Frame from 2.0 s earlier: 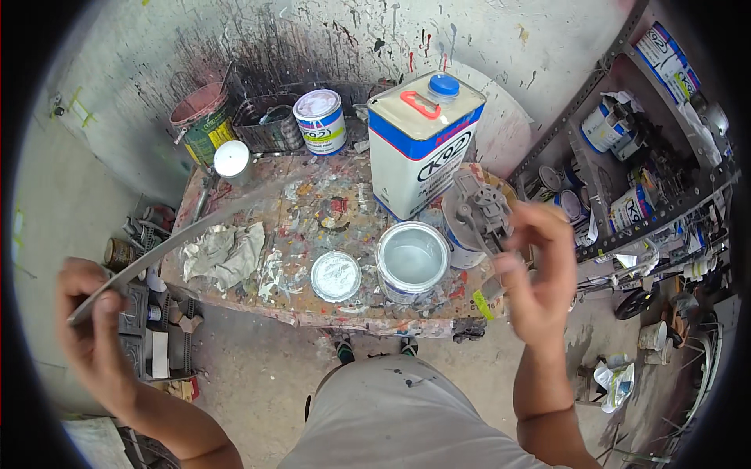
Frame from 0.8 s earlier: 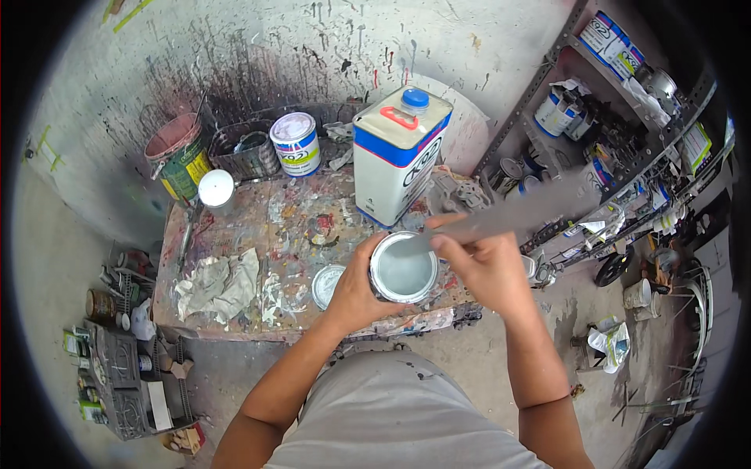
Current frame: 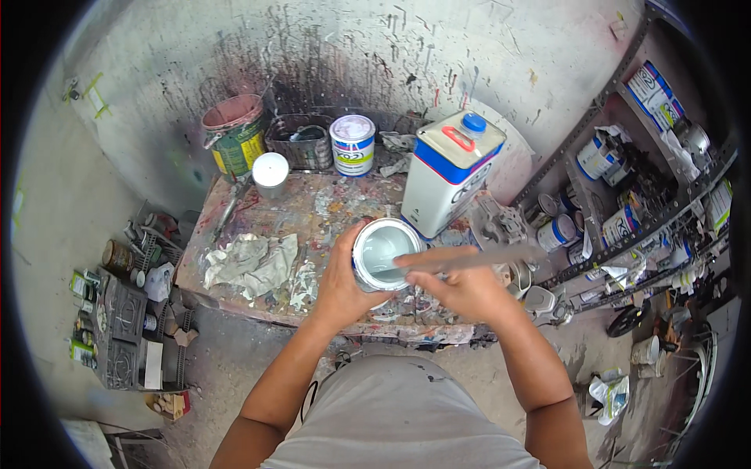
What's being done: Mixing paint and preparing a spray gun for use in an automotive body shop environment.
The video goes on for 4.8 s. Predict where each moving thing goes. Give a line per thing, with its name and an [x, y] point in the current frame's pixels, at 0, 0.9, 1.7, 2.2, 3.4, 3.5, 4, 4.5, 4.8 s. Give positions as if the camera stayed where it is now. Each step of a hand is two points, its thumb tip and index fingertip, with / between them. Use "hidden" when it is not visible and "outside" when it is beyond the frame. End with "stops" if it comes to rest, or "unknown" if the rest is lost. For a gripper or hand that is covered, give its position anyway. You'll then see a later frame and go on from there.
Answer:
metal paint stirring stick: [461, 261] [372, 285] [387, 355] [381, 330] [475, 276] [479, 279] [500, 280] [415, 209] [423, 199]
open can of pale blue-grey paint: [387, 254] [315, 280] [323, 291] [324, 291] [375, 279] [380, 282] [402, 290] [412, 290] [413, 282]
K92 tint can with grey pouring lid: [493, 231] [493, 231] [493, 231] [493, 231] [493, 231] [493, 231] [493, 231] [493, 231] [492, 251]
left hand: [396, 295]/[362, 225] [327, 314]/[292, 249] [326, 323]/[300, 256] [324, 322]/[304, 255] [375, 319]/[353, 237] [378, 321]/[358, 239] [397, 327]/[383, 246] [418, 331]/[392, 257] [420, 323]/[389, 251]
right hand: [414, 266]/[408, 251] [326, 281]/[314, 264] [336, 330]/[322, 312] [348, 303]/[335, 284] [513, 274]/[502, 255] [515, 277]/[505, 258] [509, 271]/[502, 258] [552, 261]/[536, 266] [562, 250]/[528, 260]

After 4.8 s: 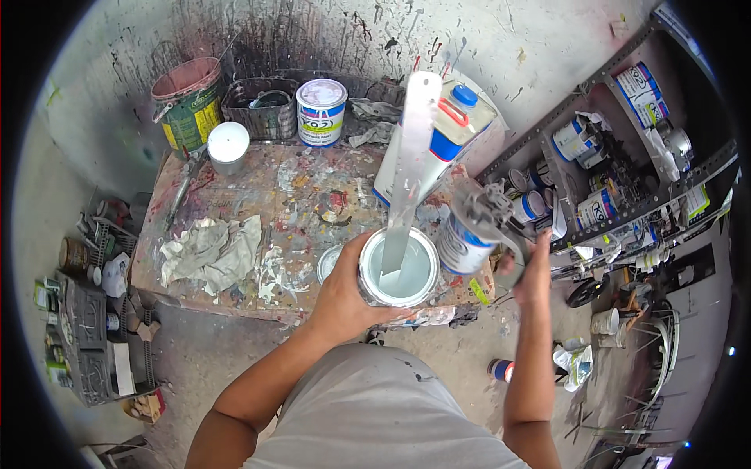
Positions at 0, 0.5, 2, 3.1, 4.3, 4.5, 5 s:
metal paint stirring stick: [408, 176] [447, 177] [447, 207] outside outside outside outside
open can of pale blue-grey paint: [398, 267] [411, 271] [405, 306] [417, 448] outside outside outside
K92 tint can with grey pouring lid: [475, 231] [504, 247] [464, 234] stops
left hand: [407, 311]/[370, 233] [416, 310]/[386, 234] [400, 343]/[384, 259] [402, 462]/[420, 425] outside outside outside
right hand: [546, 233]/[510, 240] [560, 334]/[572, 303] [530, 258]/[520, 254] outside/[449, 468] outside outside outside

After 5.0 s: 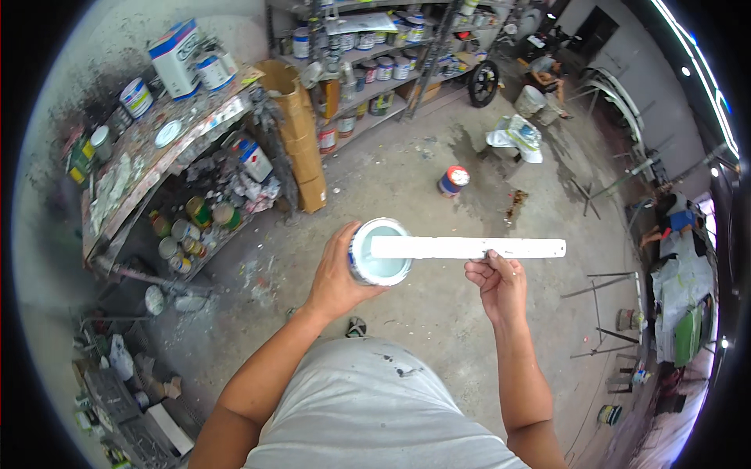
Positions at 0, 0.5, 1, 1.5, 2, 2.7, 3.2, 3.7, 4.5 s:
metal paint stirring stick: [467, 247] [485, 253] [452, 249] [432, 274] [460, 286] [522, 379] [530, 383] [534, 407] [550, 395]
open can of pale blue-grey paint: [380, 252] [396, 263] [400, 262] [401, 269] [417, 277] [481, 336] [482, 370] [497, 391] [489, 360]
left hand: [386, 284]/[358, 222] [399, 297]/[384, 235] [395, 299]/[401, 234] [388, 304]/[408, 242] [402, 308]/[422, 246] [466, 355]/[486, 309] [473, 394]/[480, 344] [480, 413]/[501, 363] [477, 382]/[485, 331]
right hand: [490, 252]/[481, 249] [457, 263]/[451, 269] [420, 263]/[426, 274] [408, 283]/[413, 293] [431, 301]/[437, 298] [500, 361]/[502, 348] [543, 386]/[535, 384] [547, 412]/[540, 403] [522, 379]/[525, 367]

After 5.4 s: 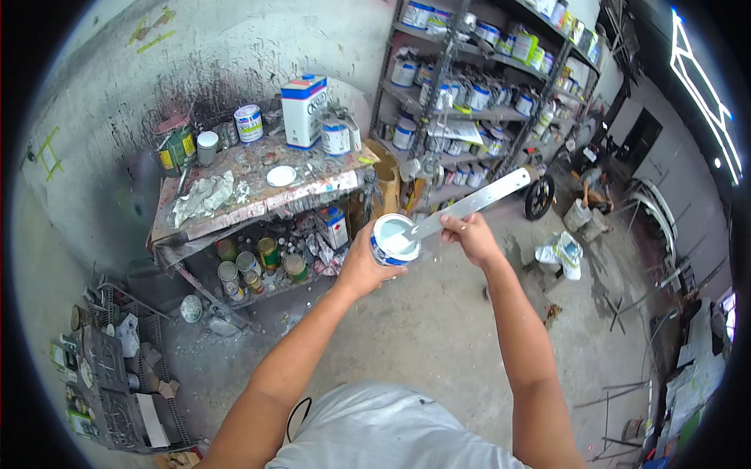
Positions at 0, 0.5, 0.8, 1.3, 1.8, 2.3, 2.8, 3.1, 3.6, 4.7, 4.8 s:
metal paint stirring stick: [465, 206] [426, 105] [406, 75] [376, 78] [344, 103] [351, 77] [289, 113] [288, 115] [296, 110] [286, 113] [285, 113]
open can of pale blue-grey paint: [394, 242] [362, 157] [357, 129] [341, 139] [314, 143] [305, 135] [313, 156] [315, 156] [321, 152] [312, 153] [309, 152]
K92 tint can with grey pouring lid: [338, 134] [338, 134] [338, 134] [338, 134] [338, 134] [338, 134] [338, 134] [340, 132] [343, 108] [357, 156] [373, 154]
left hand: [404, 271]/[379, 222] [375, 178]/[344, 144] [375, 148]/[334, 120] [360, 158]/[317, 131] [329, 160]/[295, 135] [317, 147]/[295, 127] [323, 168]/[300, 148] [326, 168]/[298, 148] [330, 166]/[301, 142] [325, 169]/[297, 150] [319, 169]/[290, 149]
right hand: [441, 217]/[441, 227] [433, 99]/[427, 105] [413, 65]/[406, 70] [378, 72]/[372, 77] [331, 129]/[328, 127] [351, 74]/[351, 80] [341, 108]/[349, 105] [363, 119]/[355, 136] [366, 106]/[380, 105] [409, 141]/[387, 157] [427, 150]/[401, 163]

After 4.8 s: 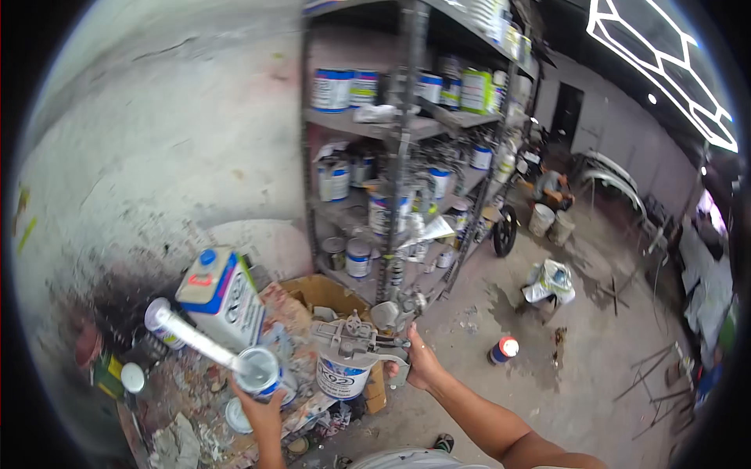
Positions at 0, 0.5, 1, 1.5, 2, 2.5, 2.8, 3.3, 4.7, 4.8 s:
K92 tint can with grey pouring lid: [345, 359] [502, 347] [545, 332] [544, 237] [489, 153] [437, 147] stops
left hand: [283, 392]/[233, 373] [391, 424]/[377, 415] [474, 302]/[464, 295] [464, 155]/[456, 159] [471, 175]/[466, 181] [471, 176]/[466, 181] [472, 165]/[464, 167] [482, 164]/[467, 162] [445, 458]/[450, 462] outside
right hand: [414, 323]/[386, 352] [517, 335]/[498, 351] [545, 333]/[547, 334] [559, 246]/[558, 244] [494, 168]/[492, 165] [434, 148]/[433, 149] [475, 151]/[467, 147] [511, 178]/[499, 168] [464, 251]/[459, 241] [459, 255]/[452, 246]

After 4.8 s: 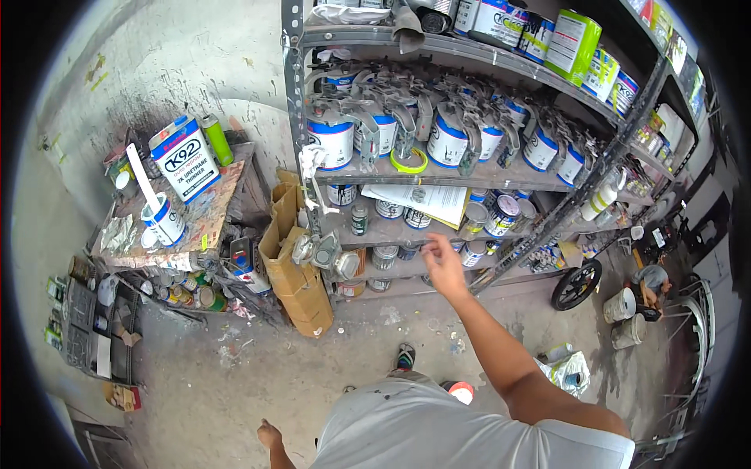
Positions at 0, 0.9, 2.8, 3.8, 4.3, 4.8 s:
K92 tint can with grey pouring lid: [487, 136] [487, 136] [511, 128] stops
K92 tint can with grey pouring lid: [448, 137] [448, 137] [448, 137] [448, 137] [478, 147] [506, 147]
left hand: [267, 419]/[272, 427] [287, 375]/[263, 374] [314, 388]/[292, 389] [304, 398]/[282, 400] [304, 400]/[284, 403] [294, 383]/[274, 391]
right hand: [427, 252]/[431, 236] [435, 272]/[437, 263] [541, 124]/[529, 130] [514, 154]/[509, 150] [534, 140]/[506, 145] [539, 148]/[518, 161]

